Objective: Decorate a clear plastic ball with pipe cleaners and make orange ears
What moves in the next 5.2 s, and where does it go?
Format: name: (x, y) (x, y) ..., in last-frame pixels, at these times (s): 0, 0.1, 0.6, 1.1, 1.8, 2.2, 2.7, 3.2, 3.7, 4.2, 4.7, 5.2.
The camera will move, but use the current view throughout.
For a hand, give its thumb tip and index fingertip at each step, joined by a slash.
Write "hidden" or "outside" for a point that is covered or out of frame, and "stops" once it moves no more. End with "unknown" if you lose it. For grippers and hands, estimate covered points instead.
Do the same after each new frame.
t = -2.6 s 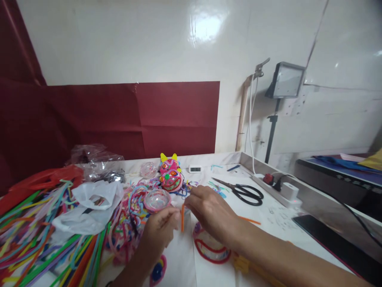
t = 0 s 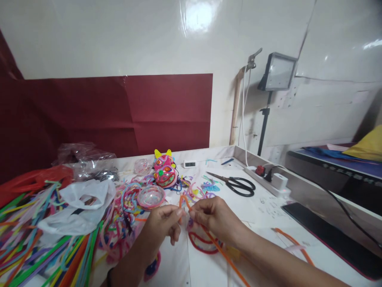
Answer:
long orange pipe cleaner: (191, 210) (191, 210) (192, 211) (193, 211) (192, 213) (191, 219) (193, 219) (194, 219) (195, 221) (199, 219) (207, 217) (197, 216)
left hand: (185, 209)/(184, 219) (186, 209)/(185, 218) (189, 212)/(188, 224) (188, 211)/(189, 223) (179, 203)/(187, 211) (185, 204)/(180, 220) (183, 205)/(182, 219) (185, 210)/(188, 217) (190, 208)/(191, 211) (190, 206)/(191, 219) (195, 209)/(197, 214) (184, 199)/(187, 209)
right hand: (190, 212)/(192, 224) (190, 212)/(193, 227) (194, 221)/(195, 216) (193, 217)/(195, 218) (193, 222)/(196, 222) (198, 229)/(195, 228) (199, 229)/(198, 228) (200, 229)/(199, 230) (204, 232)/(201, 230) (206, 228)/(206, 227) (204, 206)/(208, 209) (198, 207)/(199, 208)

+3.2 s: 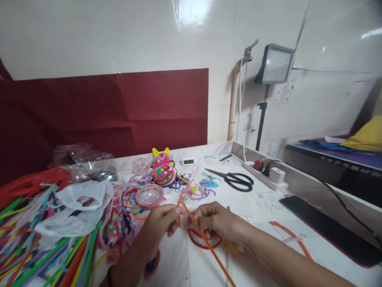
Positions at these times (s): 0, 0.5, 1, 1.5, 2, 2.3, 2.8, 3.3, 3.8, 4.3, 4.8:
long orange pipe cleaner: (192, 217) (192, 218) (196, 216) (204, 214) (194, 214) (194, 217) (196, 218) (196, 215) (196, 211) (195, 209) (191, 209)
left hand: (182, 208)/(186, 215) (187, 206)/(188, 208) (187, 203)/(189, 216) (191, 207)/(194, 211) (181, 197)/(184, 206) (184, 199)/(187, 209) (192, 211)/(188, 209) (194, 211)/(187, 211) (196, 213)/(189, 212) (198, 215)/(190, 211) (192, 211)/(185, 210)
right hand: (198, 226)/(196, 227) (202, 229)/(198, 227) (204, 225)/(203, 224) (201, 203)/(205, 206) (195, 205)/(196, 206) (196, 213)/(198, 216) (201, 211)/(201, 217) (202, 211)/(202, 215) (203, 207)/(203, 211) (202, 206)/(202, 211) (209, 206)/(209, 208)

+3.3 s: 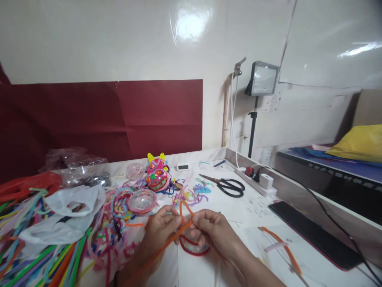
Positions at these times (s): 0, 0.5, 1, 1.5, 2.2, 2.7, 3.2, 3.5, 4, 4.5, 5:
long orange pipe cleaner: (186, 221) (186, 216) (185, 215) (182, 214) (182, 214) (183, 217) (180, 222) (180, 223) (186, 226) (188, 228) (185, 229)
yellow hot glue gun: (221, 254) (221, 254) (221, 254) (221, 254) (233, 248) (243, 245) (247, 250) stops
left hand: (184, 216)/(177, 216) (186, 219)/(180, 218) (187, 220)/(181, 217) (182, 216)/(176, 215) (183, 219)/(175, 214) (184, 220)/(176, 219) (182, 224)/(174, 223) (179, 223)/(173, 224) (187, 233)/(180, 229) (189, 233)/(185, 232) (185, 228)/(184, 237)
right hand: (192, 216)/(192, 221) (193, 213)/(193, 217) (192, 211)/(192, 216) (199, 211)/(199, 213) (259, 268)/(247, 251) (262, 245)/(252, 241) (186, 221)/(185, 225) (185, 222)/(183, 223) (185, 229)/(184, 232) (189, 226)/(188, 236) (188, 221)/(190, 229)

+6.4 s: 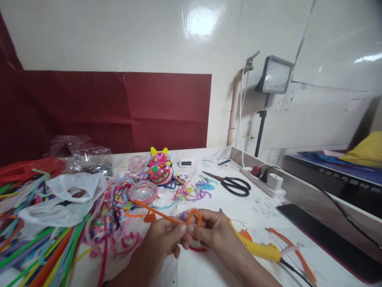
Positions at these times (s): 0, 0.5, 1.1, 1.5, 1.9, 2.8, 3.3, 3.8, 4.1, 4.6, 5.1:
long orange pipe cleaner: (190, 218) (190, 219) (190, 219) (193, 222) (192, 231) (195, 222) (193, 220) (193, 219) (192, 218) (191, 217) (192, 215)
left hand: (190, 223)/(188, 232) (187, 221)/(188, 235) (188, 222)/(187, 234) (191, 224)/(195, 239) (196, 231)/(191, 236) (191, 232)/(189, 237) (187, 230)/(189, 241) (184, 228)/(187, 234) (184, 229)/(188, 228) (185, 226)/(186, 229) (186, 223)/(186, 226)
right hand: (187, 229)/(190, 234) (186, 225)/(192, 238) (187, 225)/(188, 238) (188, 233)/(189, 243) (187, 241)/(186, 249) (186, 234)/(193, 231) (185, 237)/(191, 235) (185, 237)/(188, 230) (190, 232)/(191, 228) (189, 228)/(192, 227) (187, 221)/(189, 229)

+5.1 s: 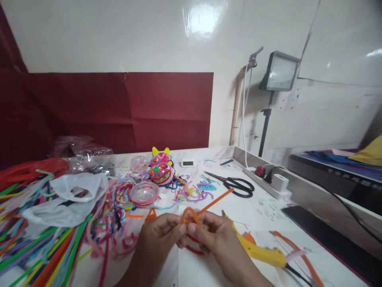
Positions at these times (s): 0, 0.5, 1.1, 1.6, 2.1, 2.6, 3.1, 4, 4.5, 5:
left hand: (187, 225)/(186, 229) (191, 230)/(186, 227) (188, 225)/(186, 228) (186, 221)/(183, 227) (187, 222)/(185, 227) (186, 223)/(188, 232) (187, 223)/(185, 234) (198, 212)/(195, 219) (194, 213)/(191, 219) (196, 217)/(195, 223)
right hand: (188, 224)/(189, 231) (189, 222)/(190, 230) (188, 223)/(190, 224) (189, 225)/(188, 223) (191, 219)/(190, 231) (192, 219)/(191, 236) (191, 219)/(190, 227) (200, 208)/(203, 236) (194, 212)/(194, 219) (195, 210)/(198, 236)

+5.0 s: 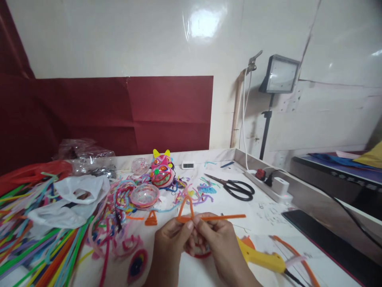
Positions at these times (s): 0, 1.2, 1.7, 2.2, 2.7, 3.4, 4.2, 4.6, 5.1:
long orange pipe cleaner: (190, 215) (188, 218) (188, 219) (194, 223) (197, 225) (198, 224) (197, 226) (194, 223) (193, 222)
left hand: (194, 221)/(194, 227) (189, 220)/(190, 229) (191, 221)/(189, 228) (198, 230)/(197, 234) (207, 237)/(204, 238) (205, 234)/(203, 240) (192, 222)/(190, 245) (190, 217)/(188, 235) (190, 215)/(186, 229)
right hand: (193, 214)/(195, 239) (190, 225)/(191, 243) (197, 233)/(190, 237) (194, 236)/(199, 240) (200, 244)/(195, 238) (197, 240)/(199, 236) (195, 241)/(199, 241) (193, 237)/(203, 243) (192, 233)/(199, 241)

